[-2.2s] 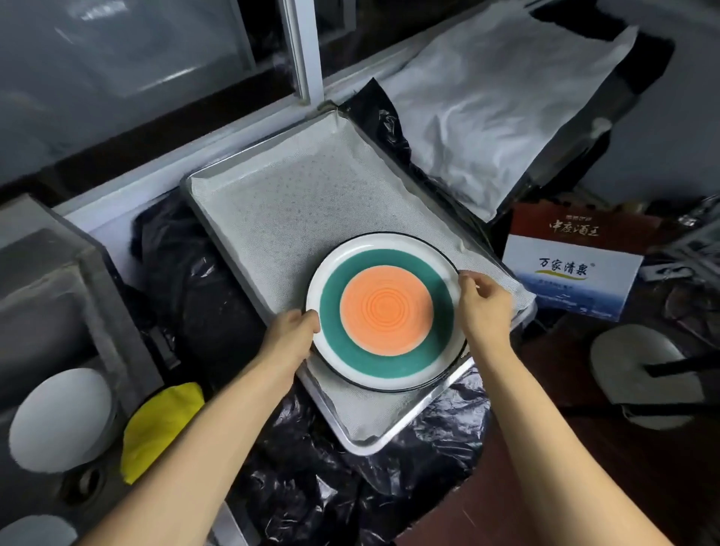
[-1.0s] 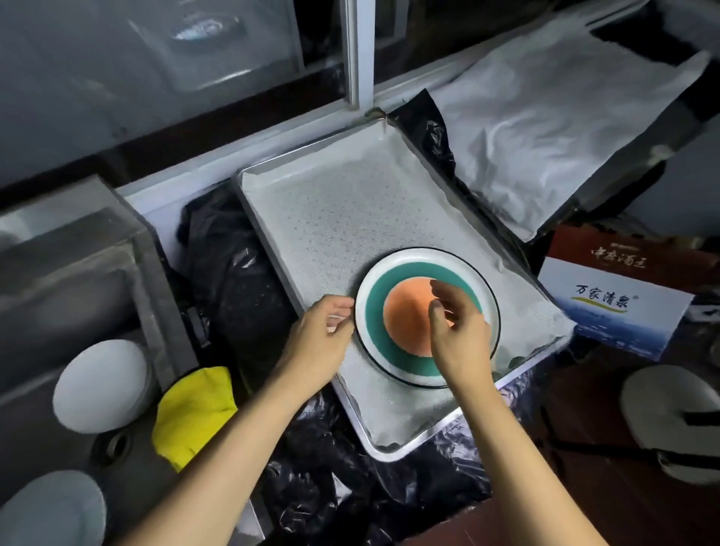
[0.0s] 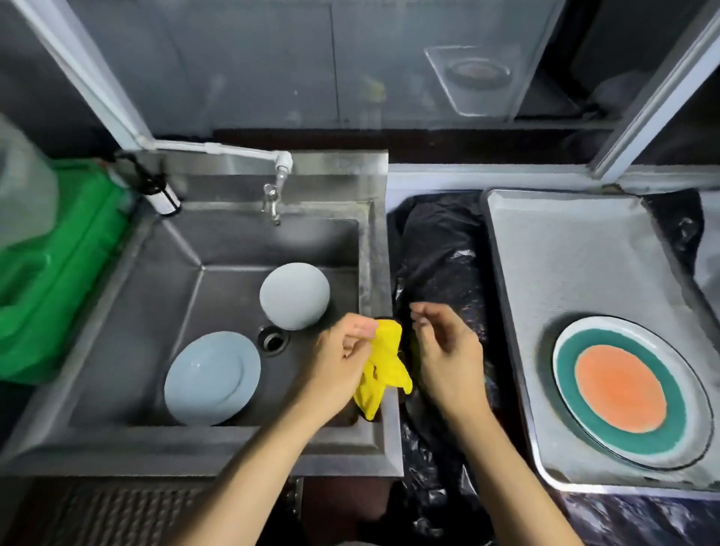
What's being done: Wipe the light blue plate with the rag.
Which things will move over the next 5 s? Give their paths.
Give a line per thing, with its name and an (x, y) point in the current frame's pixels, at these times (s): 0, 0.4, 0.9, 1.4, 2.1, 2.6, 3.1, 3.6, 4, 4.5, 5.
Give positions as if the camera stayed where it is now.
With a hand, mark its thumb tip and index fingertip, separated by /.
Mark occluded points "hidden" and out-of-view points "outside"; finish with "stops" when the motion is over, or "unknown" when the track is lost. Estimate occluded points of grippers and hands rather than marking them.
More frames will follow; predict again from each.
light blue plate: (212, 378) (212, 378) (212, 378) (212, 378) (218, 377) (229, 377) (231, 368) (219, 357) (218, 346) (211, 318) (202, 308)
yellow rag: (382, 365) (382, 365) (382, 365) (382, 365) (382, 365) (382, 365) (382, 365) (382, 365) (382, 365) (382, 365) (377, 349)
left hand: (354, 344)/(373, 333) (204, 342)/(222, 328) (127, 361)/(138, 342) (163, 370)/(165, 358) (183, 380)/(173, 363) (183, 369)/(179, 362) (181, 359)/(181, 356) (172, 326)/(187, 325) (164, 312)/(187, 313) (157, 287)/(176, 294) (140, 271)/(165, 276)
right hand: (418, 321)/(407, 310) (275, 322)/(264, 313) (209, 341)/(196, 330) (242, 355)/(238, 347) (249, 362)/(253, 347) (257, 357)/(269, 349) (263, 357)/(277, 357) (250, 365)/(267, 366) (254, 355)/(275, 355) (286, 350)/(300, 332) (354, 363)/(376, 336)

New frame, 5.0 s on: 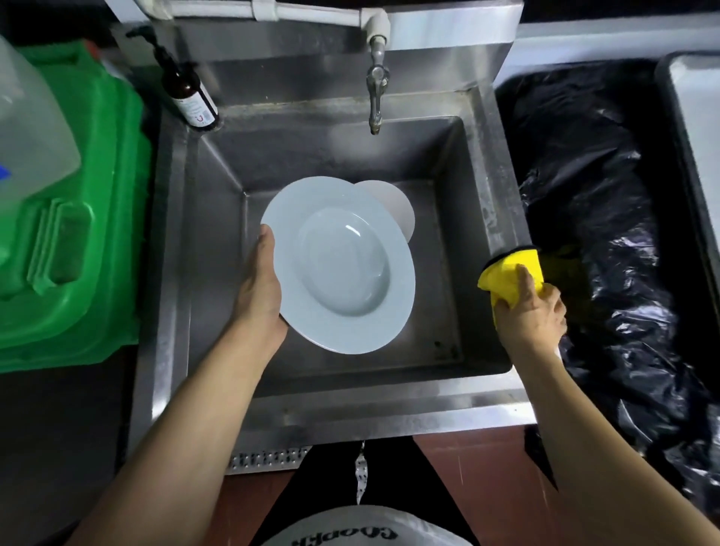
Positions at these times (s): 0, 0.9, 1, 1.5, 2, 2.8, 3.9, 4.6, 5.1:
light blue plate: (339, 263) (302, 232) (301, 232) (332, 239) (354, 247) (311, 195) (320, 225) (302, 209) (306, 235)
yellow rag: (513, 284) (443, 220) (440, 214) (375, 195) (328, 182) (288, 247) (290, 159) (285, 228) (323, 177)
left hand: (266, 224)/(287, 225) (248, 165)/(263, 164) (236, 166)/(247, 165) (229, 167)/(258, 178) (257, 170)/(287, 181) (192, 110)/(243, 133) (215, 127)/(259, 150) (193, 118)/(242, 138) (201, 137)/(260, 154)
right hand: (499, 304)/(523, 271) (456, 220)/(459, 178) (450, 207)/(462, 164) (357, 217)/(375, 154) (322, 202)/(316, 132) (292, 302)/(269, 254) (277, 207)/(281, 136) (280, 269)/(269, 222) (347, 162)/(336, 104)

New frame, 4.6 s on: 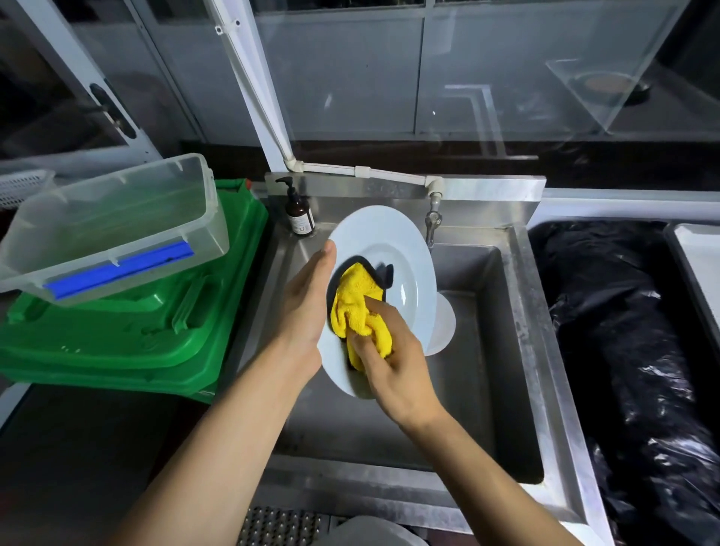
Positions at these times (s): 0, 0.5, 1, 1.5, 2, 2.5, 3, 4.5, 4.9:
light blue plate: (379, 298) (378, 314) (392, 308) (384, 307) (380, 314) (372, 305) (364, 288) (385, 320) (383, 318)
yellow rag: (359, 311) (391, 281) (385, 288) (401, 281) (365, 284) (429, 274) (384, 341) (470, 355) (480, 360)
left hand: (334, 245)/(350, 254) (334, 254)/(357, 263) (332, 246)/(365, 256) (333, 250)/(356, 255) (346, 256)/(357, 260) (323, 252)/(341, 252) (311, 236)/(322, 239) (312, 306)/(322, 315) (301, 291)/(329, 291)
right hand: (358, 334)/(356, 303) (411, 276)/(408, 244) (364, 311)/(388, 260) (389, 300)/(407, 267) (352, 296)/(363, 260) (423, 276)/(428, 256) (375, 371)/(380, 331) (437, 337)/(451, 296) (449, 337)/(457, 306)

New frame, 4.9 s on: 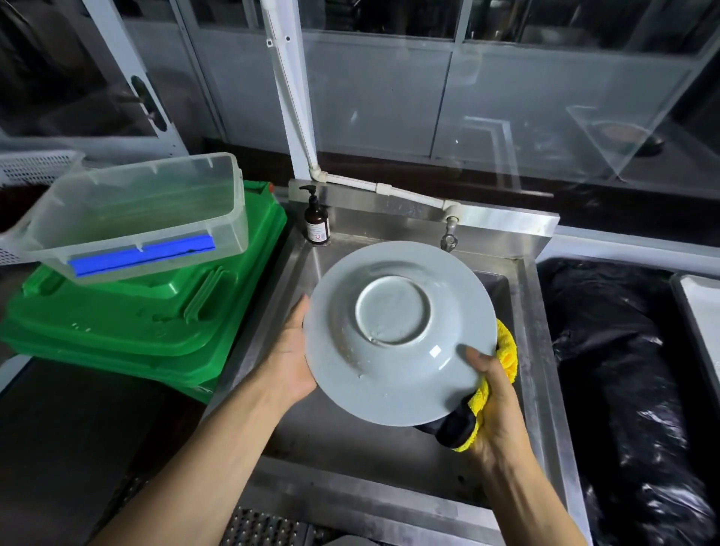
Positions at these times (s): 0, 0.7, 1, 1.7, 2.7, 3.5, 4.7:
light blue plate: (399, 331) (386, 336) (394, 342) (383, 341) (382, 316) (392, 309) (380, 289)
yellow rag: (491, 383) (484, 342) (434, 263) (370, 294) (459, 309) (378, 272) (446, 317)
left hand: (324, 296)/(348, 299) (327, 269)/(345, 286) (353, 266)/(372, 295) (342, 271)/(368, 295) (323, 252)/(337, 264) (345, 242)/(359, 271) (315, 225)/(334, 242)
right hand: (462, 357)/(472, 328) (487, 313)/(488, 313) (428, 275)/(437, 248) (352, 327)/(358, 289) (455, 307)/(465, 288) (369, 301)/(375, 257) (447, 308)/(449, 296)

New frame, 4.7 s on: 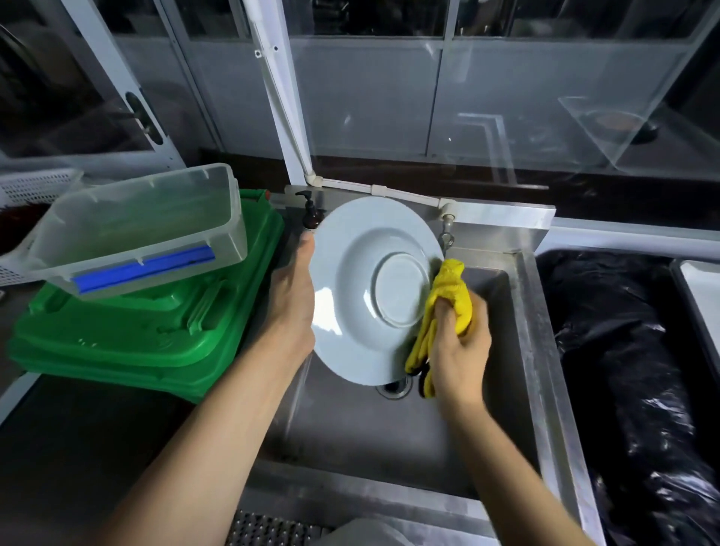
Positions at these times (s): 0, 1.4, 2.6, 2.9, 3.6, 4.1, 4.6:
light blue plate: (376, 290) (386, 306) (407, 302) (428, 313) (464, 346) (472, 343) (459, 348)
yellow rag: (443, 315) (397, 291) (438, 361) (454, 374) (558, 453) (545, 484) (545, 484)
left hand: (308, 231)/(329, 246) (318, 247)/(327, 261) (346, 255)/(365, 275) (377, 263)/(393, 293) (423, 289)/(439, 308) (474, 331)/(456, 340) (450, 386)/(472, 367)
right hand: (443, 306)/(444, 294) (388, 330)/(395, 286) (445, 358)/(451, 347) (470, 364)/(473, 350) (538, 467)/(582, 445) (536, 393)/(564, 372) (522, 346)/(518, 363)

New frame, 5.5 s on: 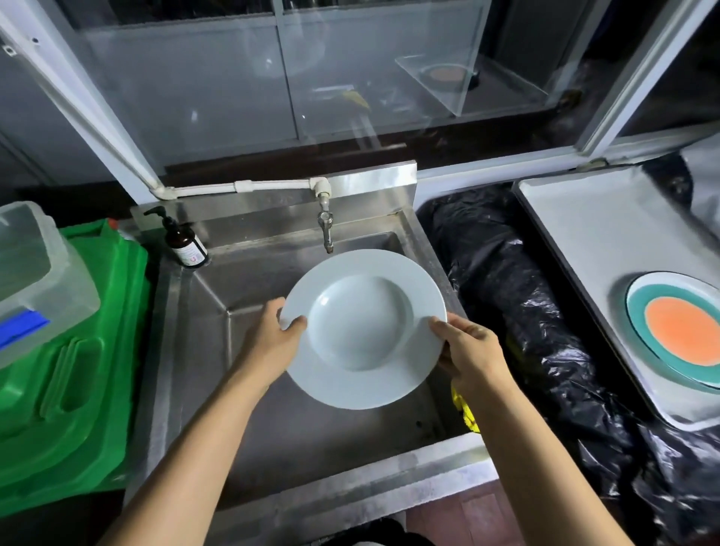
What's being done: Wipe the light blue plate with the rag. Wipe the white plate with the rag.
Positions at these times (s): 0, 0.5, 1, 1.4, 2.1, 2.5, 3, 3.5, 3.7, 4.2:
light blue plate: (362, 328) (410, 320) (501, 319) (588, 328) (664, 340) (669, 340) (662, 340) (668, 337) (670, 328) (670, 328)
left hand: (303, 321)/(295, 312) (344, 303)/(352, 294) (460, 290)/(459, 279) (567, 284)/(572, 276) (664, 287)/(667, 288) (666, 290)/(670, 295) (666, 296)/(649, 306) (686, 297)/(662, 290) (681, 297)/(677, 287) (653, 280)/(661, 269)
right hand: (431, 322)/(425, 317) (491, 319)/(489, 310) (621, 325)/(616, 323) outside outside outside outside outside outside (692, 279)/(677, 263)

